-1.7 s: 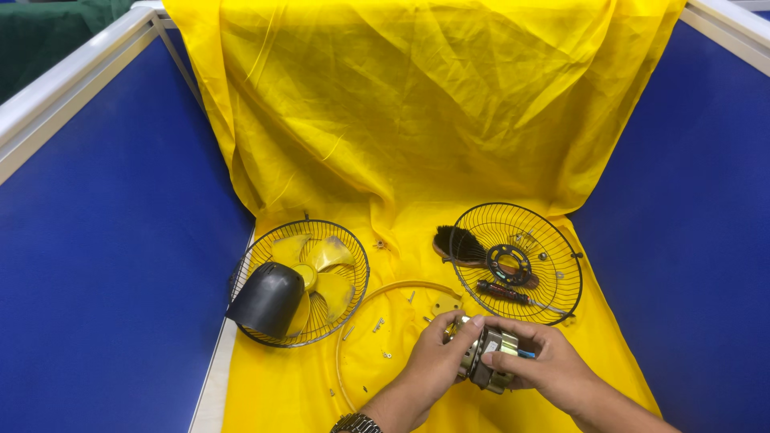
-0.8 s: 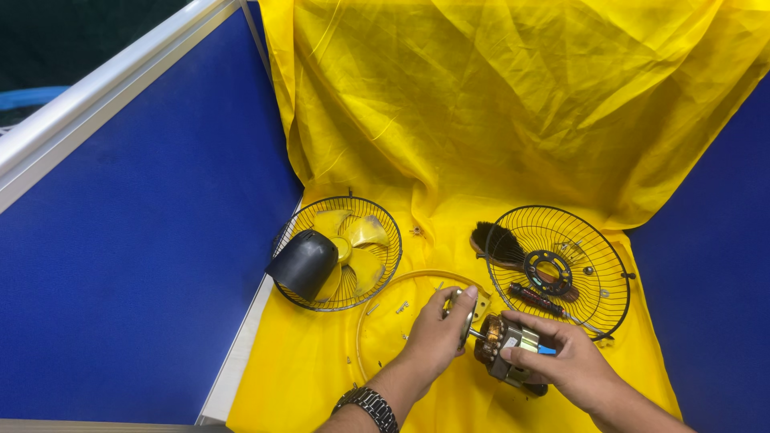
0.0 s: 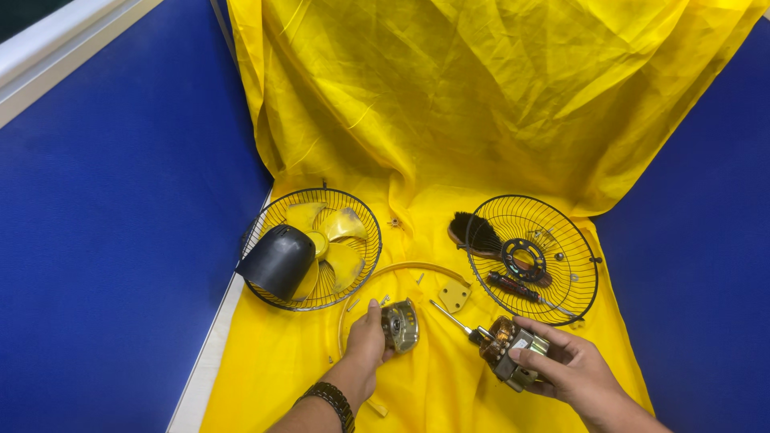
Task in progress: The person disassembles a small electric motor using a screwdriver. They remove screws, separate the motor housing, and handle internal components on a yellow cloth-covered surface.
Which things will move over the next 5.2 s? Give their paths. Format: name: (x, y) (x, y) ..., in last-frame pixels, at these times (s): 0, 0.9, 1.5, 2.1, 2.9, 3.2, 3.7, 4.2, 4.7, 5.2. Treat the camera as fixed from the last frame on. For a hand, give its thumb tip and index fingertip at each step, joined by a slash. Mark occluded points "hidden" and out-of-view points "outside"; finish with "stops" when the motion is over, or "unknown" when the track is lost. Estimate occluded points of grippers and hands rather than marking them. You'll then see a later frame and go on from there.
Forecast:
perforated silver motor end cap: (529, 360) (505, 358) (467, 361) (501, 373) outside (568, 431) (507, 389) (476, 352) (455, 344) (440, 345)
motor stator with copper windings: (507, 349) (498, 346) (474, 349) (485, 346) (506, 369) (500, 365) (477, 346) (461, 327) (447, 319) (433, 321)
metal rotor with shaft: (487, 337) (481, 330) (456, 332) (465, 334) (486, 362) (481, 360) (458, 338) (443, 320) (429, 313) (415, 318)
left hand: (374, 304)/(396, 317) (393, 315)/(373, 299) (455, 334)/(437, 314) (486, 354)/(476, 337) (515, 374)/(504, 378) (508, 371)/(501, 374) (480, 346)/(481, 352) (465, 327)/(461, 336) (450, 319)/(450, 327) (436, 316)/(438, 327)
right hand: (515, 348)/(513, 322) (504, 344)/(510, 321) (477, 348)/(486, 322) (497, 343)/(498, 314) (523, 365)/(509, 341) (517, 365)/(506, 339) (494, 340)/(482, 322) (487, 325)/(480, 307) (475, 320)/(465, 300) (466, 330)/(460, 290)

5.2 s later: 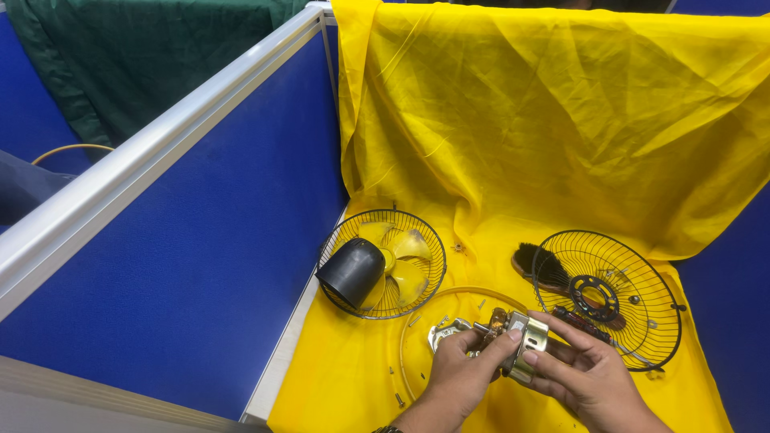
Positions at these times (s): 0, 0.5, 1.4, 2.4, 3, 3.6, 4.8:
perforated silver motor end cap: (531, 350) (541, 349) (569, 401) (537, 407) stops
motor stator with copper windings: (509, 338) (506, 329) (477, 323) (485, 327) (507, 341) (515, 345) (548, 343)
metal rotor with shaft: (491, 333) (503, 331) (488, 324) (486, 328) (504, 344) (502, 342) (423, 318)
left hand: (514, 333)/(512, 346) (508, 321)/(510, 342) (477, 312)/(486, 336) (487, 322)/(487, 338) (508, 333)/(507, 353) (478, 328)/(477, 331) (405, 319)/(415, 325)
right hand: (541, 353)/(534, 315) (542, 358)/(545, 313) (548, 414)/(562, 365) (535, 337)/(524, 320) (500, 383)/(512, 312) (509, 378)/(513, 312) (546, 352)/(540, 330)

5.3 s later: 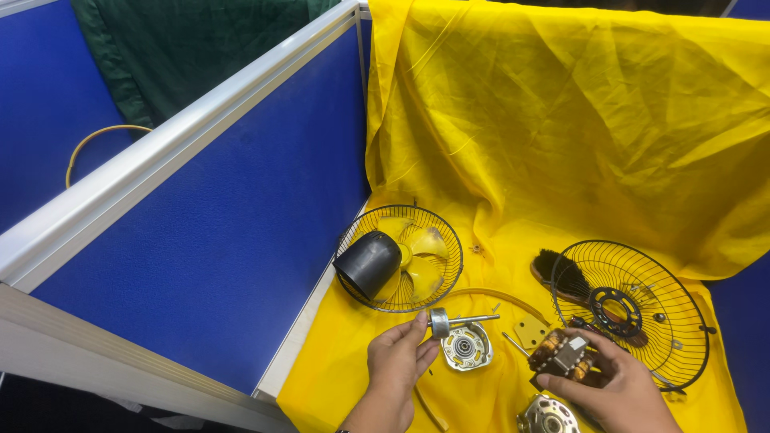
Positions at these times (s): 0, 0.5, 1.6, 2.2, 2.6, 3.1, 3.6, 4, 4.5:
silver motor end cap with bearing: (464, 346) (464, 346) (464, 346) (464, 346) (464, 346) (464, 346) (470, 334) (490, 342) (486, 344)
motor stator with copper windings: (562, 360) (544, 343) (536, 357) (544, 358) (562, 364) (564, 389) (570, 396) (548, 377) (534, 369)
metal rotor with shaft: (440, 322) (498, 325) (518, 352) (527, 351) (555, 359) (560, 385) (567, 396) (542, 374) (509, 357)
left hand: (422, 317)/(429, 326) (482, 309)/(482, 320) (508, 336)/(509, 349) (509, 338)/(512, 350) (430, 331)/(423, 334) (450, 337)/(426, 326) (466, 335)/(455, 337) (478, 347)/(467, 337) (475, 343)/(463, 331)
right hand: (547, 375)/(557, 338) (525, 376)/(540, 309) (522, 391)/(532, 325) (529, 383)/(544, 330) (543, 382)/(564, 340) (541, 405)/(569, 365) (546, 412)/(572, 371) (526, 402)/(548, 356) (513, 391)/(534, 357)

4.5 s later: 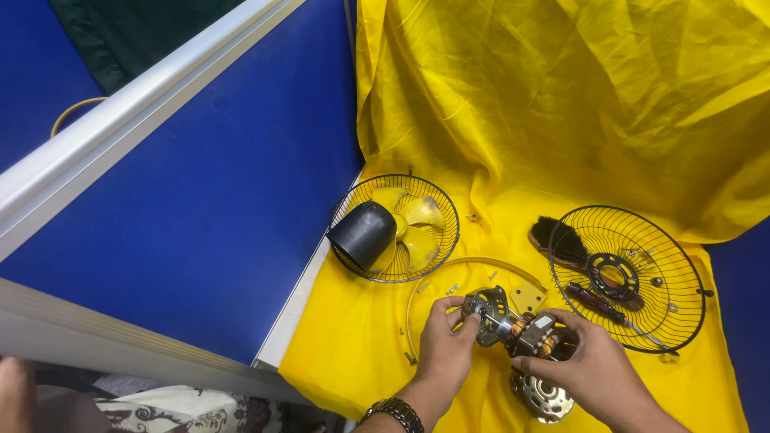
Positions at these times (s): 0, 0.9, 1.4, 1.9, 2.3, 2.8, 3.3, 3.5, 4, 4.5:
silver motor end cap with bearing: (487, 315) (502, 310) (486, 295) (483, 290) (491, 285) (488, 308) (478, 309) (478, 311) (463, 317) (458, 317)
motor stator with copper windings: (535, 338) (539, 348) (523, 337) (522, 329) (520, 322) (530, 322) (531, 322) (527, 323) (515, 316) (498, 327)
metal rotor with shaft: (510, 327) (514, 329) (497, 319) (499, 312) (505, 310) (505, 316) (497, 315) (498, 318) (487, 326) (479, 329)
left hand: (476, 315)/(464, 303) (494, 323)/(490, 300) (473, 302)/(466, 282) (472, 301)/(467, 281) (488, 306)/(479, 283) (487, 315)/(472, 299) (475, 314)/(460, 297) (479, 321)/(462, 303) (467, 318)/(459, 301) (461, 312)/(451, 304)
right hand: (515, 360)/(536, 326) (523, 372)/(533, 326) (508, 360)/(520, 314) (506, 349)/(520, 308) (505, 345)/(522, 305) (518, 342)/(538, 306) (523, 331)/(538, 301) (515, 337)/(530, 302) (504, 316)/(524, 296) (496, 318)/(505, 321)

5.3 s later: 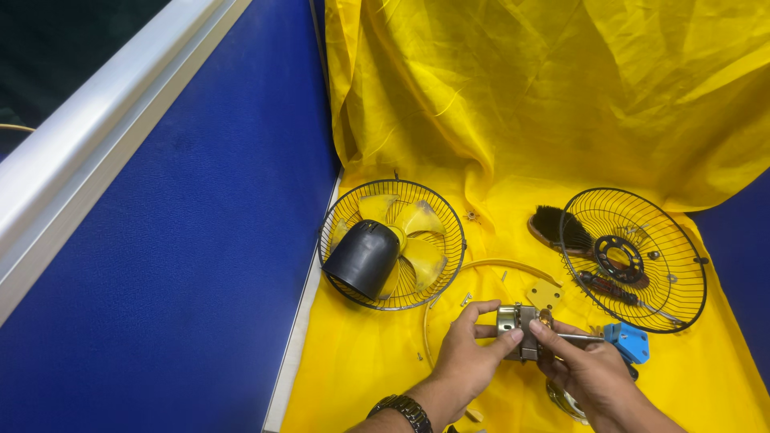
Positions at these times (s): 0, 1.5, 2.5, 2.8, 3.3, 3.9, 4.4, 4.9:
silver motor end cap with bearing: (508, 328) (511, 351) (508, 348) (502, 350) (490, 352) (495, 360) (499, 366) (503, 372)
perforated silver motor end cap: (565, 397) (565, 397) (565, 397) (571, 397) (580, 396) (575, 398) (600, 369) (564, 359)
motor stator with copper windings: (531, 333) (534, 350) (533, 351) (526, 360) (515, 360) (519, 360) (522, 366) (520, 366)
metal rotor with shaft: (553, 336) (550, 347) (544, 352) (537, 362) (521, 359) (524, 355) (527, 362) hidden
left hand: (517, 335)/(496, 308) (506, 339)/(505, 325) (505, 323)/(527, 332) (525, 345)/(506, 337) (522, 359)/(496, 339) (527, 358)/(512, 354) (534, 373)/(513, 358) (545, 379)/(507, 357)
right hand: (538, 327)/(529, 328) (537, 366)/(547, 336) (523, 364)/(549, 340) (513, 372)/(546, 338) (567, 405)/(616, 367) (571, 429)/(582, 375) (606, 388)/(614, 345) (561, 386)/(574, 334)

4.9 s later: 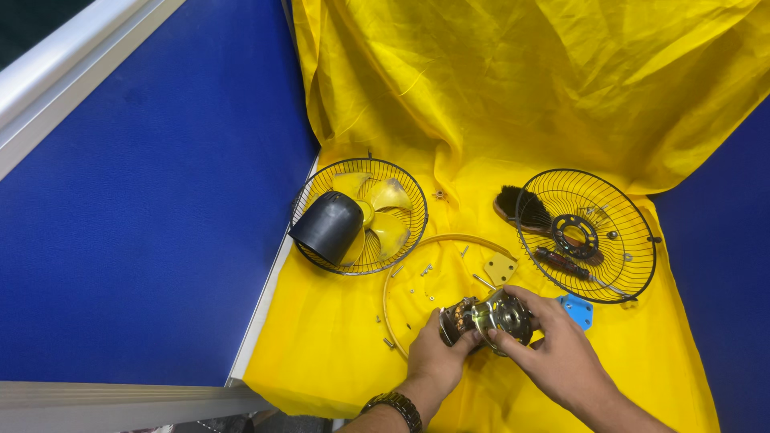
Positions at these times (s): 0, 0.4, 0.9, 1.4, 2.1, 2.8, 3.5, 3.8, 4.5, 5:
perforated silver motor end cap: (504, 318) (500, 315) (490, 319) (480, 320) (478, 322) (461, 321) (462, 326) (462, 325) (462, 324) (469, 328)
left hand: (481, 332)/(452, 316) (481, 334)/(450, 319) (472, 343)/(437, 308) (464, 367)/(436, 309) (453, 329)/(439, 307) (460, 332)/(448, 323) (460, 338)/(437, 305) (461, 336)/(437, 304) (466, 325)/(431, 304) (426, 287)/(417, 276)
right hand: (491, 335)/(509, 291) (482, 329)/(505, 291) (473, 332)/(495, 291) (464, 334)/(491, 298) (456, 335)/(482, 298) (486, 331)/(482, 319) (483, 326)/(479, 321) (484, 323)/(478, 319) (515, 344)/(512, 342) (532, 368)/(527, 364)

